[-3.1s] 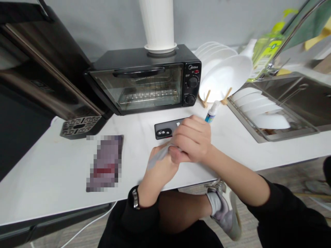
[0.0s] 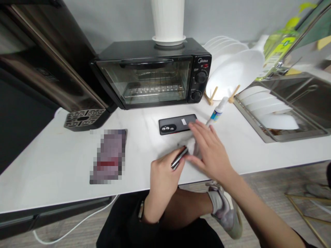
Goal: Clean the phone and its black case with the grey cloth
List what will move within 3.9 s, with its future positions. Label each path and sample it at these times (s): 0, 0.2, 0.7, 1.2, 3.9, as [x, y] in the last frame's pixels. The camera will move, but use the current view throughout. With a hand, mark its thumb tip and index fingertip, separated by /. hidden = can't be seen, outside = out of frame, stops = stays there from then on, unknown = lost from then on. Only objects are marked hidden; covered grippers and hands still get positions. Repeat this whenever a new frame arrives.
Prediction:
grey cloth: [192, 145] [181, 147] [176, 153] [182, 153] [175, 163]
left hand: [181, 158]/[183, 156] [180, 161]/[181, 161] [181, 160]/[179, 163] [181, 158]/[183, 157] [177, 160]/[181, 163]
right hand: [180, 162]/[184, 129] [171, 182]/[173, 140] [167, 191]/[168, 145] [174, 174]/[176, 135] [167, 178]/[170, 152]

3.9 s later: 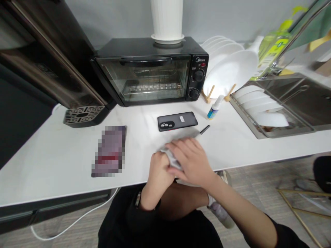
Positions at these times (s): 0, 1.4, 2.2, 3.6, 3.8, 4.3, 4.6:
grey cloth: [174, 157] [187, 105] [181, 129] [175, 150] [179, 166] [201, 141] [197, 138]
black-screened smartphone: [190, 141] hidden [183, 139] hidden hidden [195, 143] [191, 149]
left hand: [176, 155]/[179, 158] [176, 144]/[180, 148] [178, 143]/[181, 146] [180, 144]/[183, 150] [180, 146]/[183, 148] [177, 150]/[184, 141] [181, 160]/[185, 146]
right hand: [167, 170]/[169, 147] [170, 144]/[171, 138] [171, 127]/[177, 135] [178, 135]/[177, 137] [175, 145]/[178, 140] [215, 138]/[204, 138] [202, 142]/[196, 134]

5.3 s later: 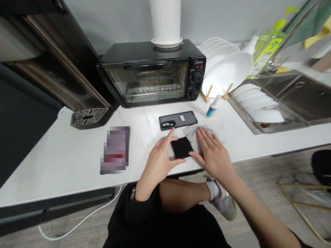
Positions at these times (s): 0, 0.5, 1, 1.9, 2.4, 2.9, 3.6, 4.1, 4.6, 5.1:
grey cloth: [199, 139] [200, 138] [190, 144] [184, 145] [185, 146] [185, 145] [193, 144] [185, 145] stops
black-screened smartphone: [188, 145] [189, 144] [198, 142] stops
left hand: [182, 159]/[175, 127] [181, 158]/[178, 130] [179, 155]/[178, 130] [176, 154]/[176, 127] [178, 155]/[177, 128] [179, 156]/[177, 128] [180, 156]/[178, 129] [177, 153]/[178, 129] stops
right hand: [186, 154]/[194, 132] [184, 158]/[193, 133] [173, 166]/[184, 137] [167, 173]/[177, 142] [169, 174]/[176, 145] [175, 167]/[179, 142] [175, 166]/[186, 139] [168, 173]/[179, 142] [164, 180]/[175, 147] [167, 179]/[174, 147]

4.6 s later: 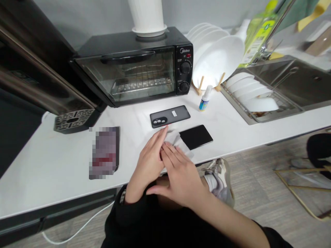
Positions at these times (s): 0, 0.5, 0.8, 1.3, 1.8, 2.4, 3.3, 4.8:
grey cloth: [175, 144] [174, 143] [197, 134] [178, 142] [175, 145] [190, 134] [178, 143] [192, 139]
left hand: [168, 152]/[168, 126] [170, 154]/[169, 126] [175, 154]/[168, 124] [169, 153]/[167, 125] [171, 153]/[167, 125] [176, 155]/[167, 123] [175, 156]/[169, 125] [176, 154]/[173, 136]
right hand: [156, 181]/[166, 145] [159, 179]/[166, 145] [182, 154]/[189, 129] [161, 170]/[172, 138] [159, 181]/[168, 145] [179, 159]/[185, 135] [173, 170]/[175, 143] [199, 138]/[190, 132]

